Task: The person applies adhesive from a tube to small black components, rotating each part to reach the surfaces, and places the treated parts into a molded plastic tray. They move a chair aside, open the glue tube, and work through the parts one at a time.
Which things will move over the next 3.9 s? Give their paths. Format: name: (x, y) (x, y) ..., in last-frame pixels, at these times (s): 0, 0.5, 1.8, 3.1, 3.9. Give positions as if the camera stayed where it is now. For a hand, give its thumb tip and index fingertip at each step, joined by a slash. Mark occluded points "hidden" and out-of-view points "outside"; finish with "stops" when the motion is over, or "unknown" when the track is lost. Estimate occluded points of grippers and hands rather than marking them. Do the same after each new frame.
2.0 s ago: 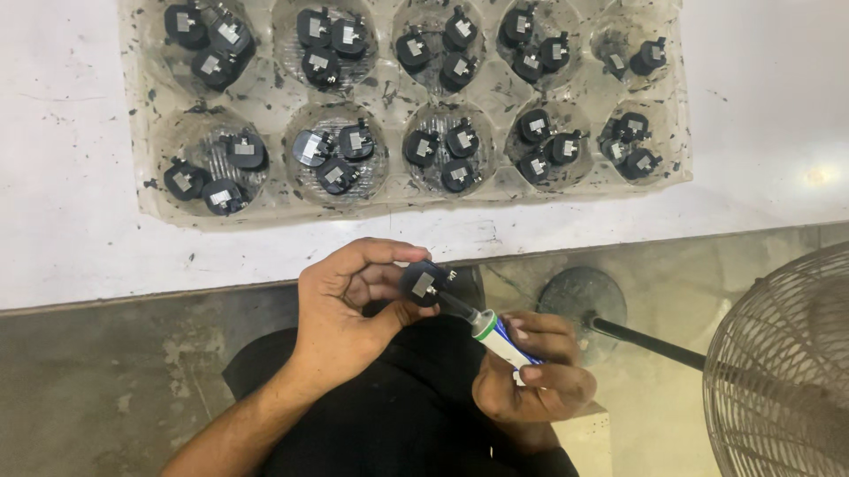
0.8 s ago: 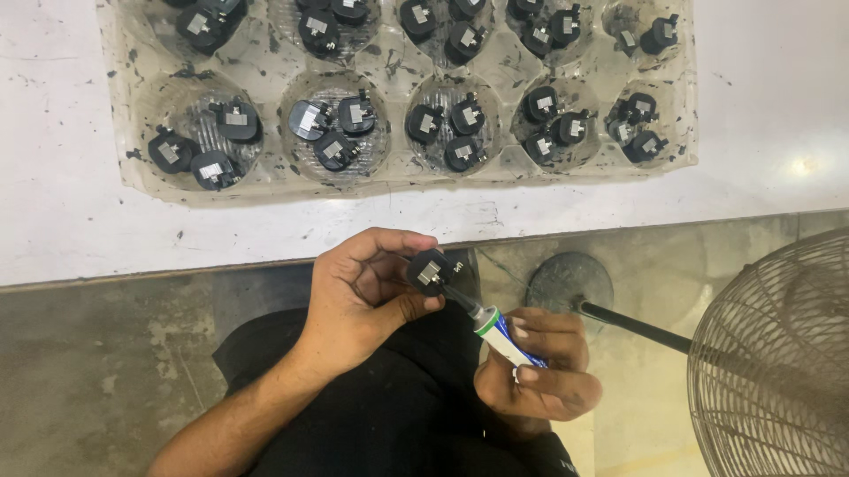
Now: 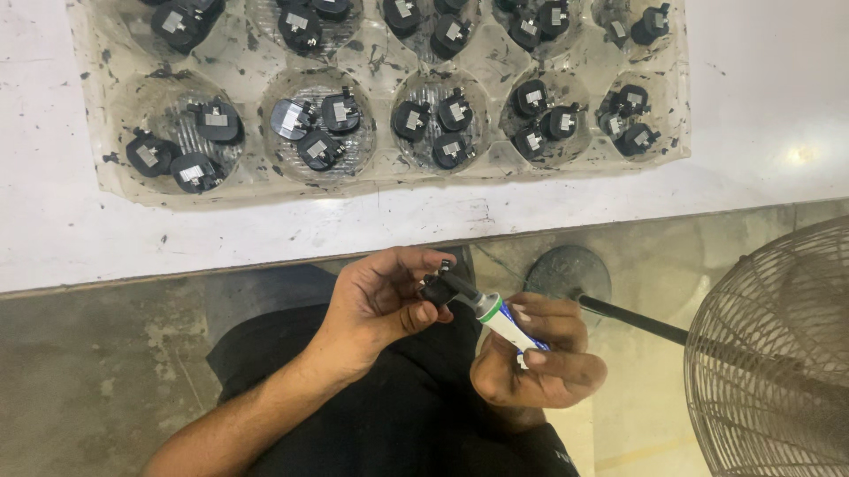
white and blue glue tube: (503, 322) (500, 318) (515, 223) (553, 234) (518, 337)
small black component with metal pins: (440, 286) (430, 282) hidden outside outside
small black component with metal pins: (616, 28) (616, 28) (616, 28) (545, 85) (443, 273)
left hand: (436, 310)/(444, 264) (416, 295)/(434, 263) unknown
right hand: (508, 324)/(546, 344) (500, 319)/(539, 338) (512, 229)/(533, 245) (554, 245)/(577, 248) (515, 335)/(554, 359)

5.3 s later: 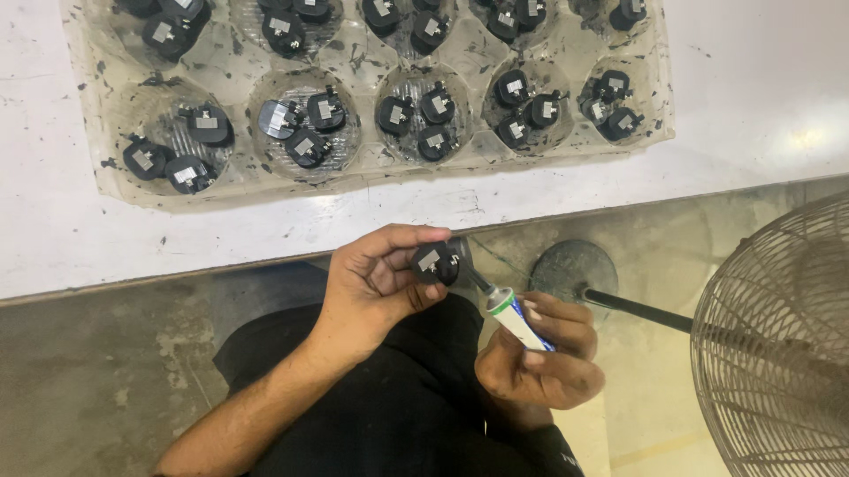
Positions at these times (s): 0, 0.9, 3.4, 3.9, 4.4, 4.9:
white and blue glue tube: (515, 319) (505, 310) (472, 243) (497, 214) (472, 313) (465, 342)
small black component with metal pins: (434, 262) (437, 273) (591, 17) stops
small black component with metal pins: hidden hidden hidden (344, 186) (359, 265) (371, 283)
left hand: (439, 287)/(443, 236) (424, 292)/(438, 256) unknown
right hand: (514, 314)/(543, 344) (507, 305)/(535, 332) (464, 242)/(486, 262) (492, 220)/(514, 235) (468, 312)/(512, 329) (467, 335)/(508, 359)

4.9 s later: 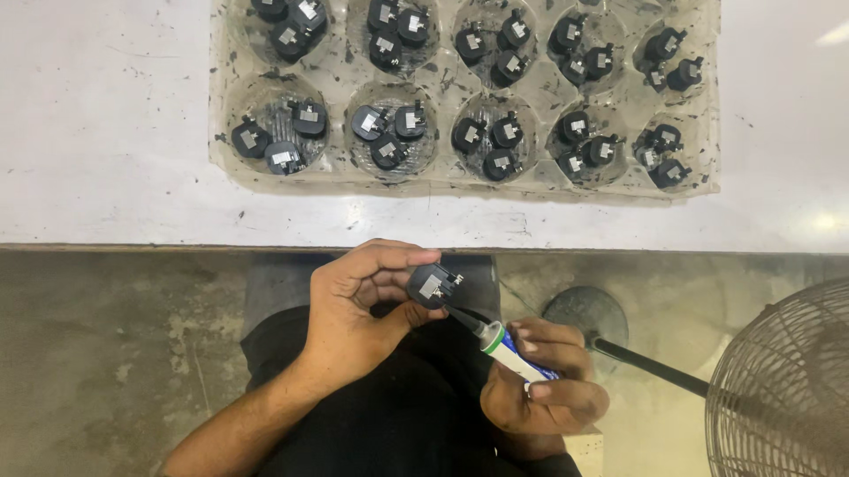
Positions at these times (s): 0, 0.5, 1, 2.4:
white and blue glue tube: (509, 354) (506, 348) (508, 348) (510, 327)
small black component with metal pins: (430, 285) (435, 286) (434, 284) (445, 293)
left hand: (436, 306)/(435, 258) (438, 310)/(441, 259) (438, 309)/(439, 256) (436, 309)/(451, 277)
right hand: (511, 348)/(551, 375) (506, 344)/(534, 372) (510, 341)/(537, 370) (509, 321)/(542, 348)

